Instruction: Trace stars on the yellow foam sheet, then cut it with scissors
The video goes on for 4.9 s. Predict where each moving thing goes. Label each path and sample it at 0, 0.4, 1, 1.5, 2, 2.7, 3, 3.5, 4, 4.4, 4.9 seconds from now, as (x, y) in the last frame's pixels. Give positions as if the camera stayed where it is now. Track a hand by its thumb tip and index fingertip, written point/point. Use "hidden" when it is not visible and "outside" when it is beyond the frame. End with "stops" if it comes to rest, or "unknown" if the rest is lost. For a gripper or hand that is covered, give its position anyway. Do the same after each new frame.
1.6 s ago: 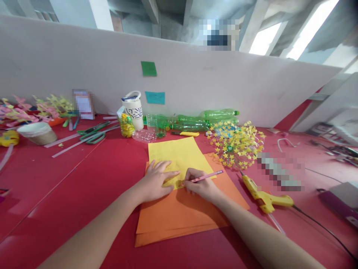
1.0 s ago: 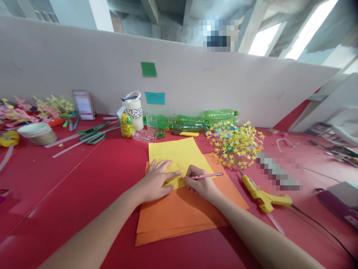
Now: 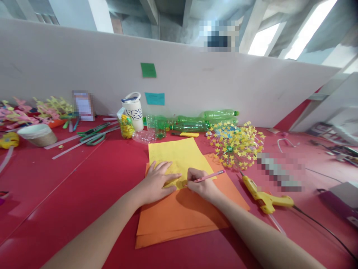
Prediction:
pink pencil: (206, 177) (203, 181) (205, 182) (206, 181) (206, 186) (212, 174) (202, 193) (214, 184) (212, 165) (210, 167) (206, 175)
yellow foam sheet: (178, 161) (178, 161) (178, 161) (178, 161) (178, 161) (177, 163) (179, 166) (182, 193) (186, 211) stops
right hand: (190, 184)/(192, 184) (186, 185)/(187, 185) (189, 183)/(192, 184) (191, 182)/(192, 183) (189, 186)/(190, 188) (196, 166)/(193, 165) (189, 195)/(185, 184) (195, 182)/(192, 175) (200, 161)/(192, 166) (194, 172)/(193, 170) (192, 168)/(190, 167)

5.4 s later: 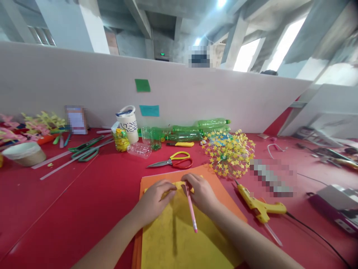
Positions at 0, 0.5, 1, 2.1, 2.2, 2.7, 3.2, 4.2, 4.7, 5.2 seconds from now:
pink pencil: (191, 207) (202, 177) (202, 181) (200, 181) (201, 181) (201, 180) (201, 180) (203, 182) stops
left hand: (175, 190)/(179, 191) (175, 207)/(181, 197) (177, 209)/(183, 196) stops
right hand: (185, 186)/(182, 183) (188, 185)/(188, 183) (187, 185)/(188, 187) (186, 188)/(189, 188) (186, 187)/(189, 188) (186, 184)/(189, 185) (188, 185)/(191, 185) (187, 187)/(189, 187) (185, 186)/(187, 188) (189, 185)/(190, 187)

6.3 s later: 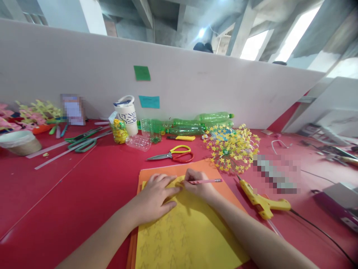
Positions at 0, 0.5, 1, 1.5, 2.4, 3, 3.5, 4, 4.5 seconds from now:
left hand: (175, 202)/(182, 190) (175, 194)/(182, 186) (176, 197)/(184, 189) stops
right hand: (186, 183)/(188, 184) (191, 180)/(190, 177) (189, 183)/(190, 183) (189, 180)/(190, 181) (191, 182)/(193, 183) (187, 181)/(189, 183) (188, 181)/(190, 184) (191, 181)/(193, 183) (188, 185)/(189, 186)

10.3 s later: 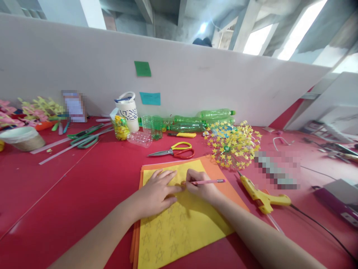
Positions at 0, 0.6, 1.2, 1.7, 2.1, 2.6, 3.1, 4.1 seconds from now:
pink pencil: (204, 182) (208, 176) (206, 177) (205, 177) (205, 177) (208, 176) (209, 176) (205, 181)
right hand: (189, 185)/(190, 186) (191, 178)/(192, 176) (190, 182)/(192, 183) (189, 181)/(191, 182) (190, 179)/(192, 180) (191, 180)/(194, 181) (192, 181)/(196, 182) (190, 181)/(192, 182)

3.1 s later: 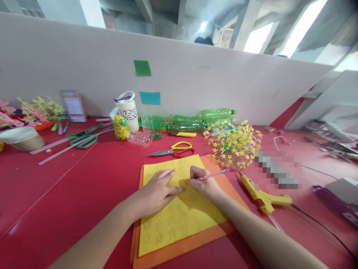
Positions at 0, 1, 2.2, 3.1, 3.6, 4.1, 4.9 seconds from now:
pink pencil: (209, 176) (205, 181) (206, 185) (208, 169) (207, 176) (204, 178) (203, 178)
yellow foam sheet: (181, 197) (181, 197) (181, 197) (181, 197) (176, 188) (173, 188) (173, 188)
left hand: (175, 194)/(186, 190) (174, 195)/(186, 189) (175, 195)/(186, 189) (175, 194)/(184, 184) (176, 197)/(177, 173) stops
right hand: (192, 181)/(196, 181) (190, 181)/(193, 182) (189, 185)/(192, 187) (196, 168)/(197, 173) (191, 179)/(190, 177) (187, 184)/(188, 184) (185, 183)/(188, 184)

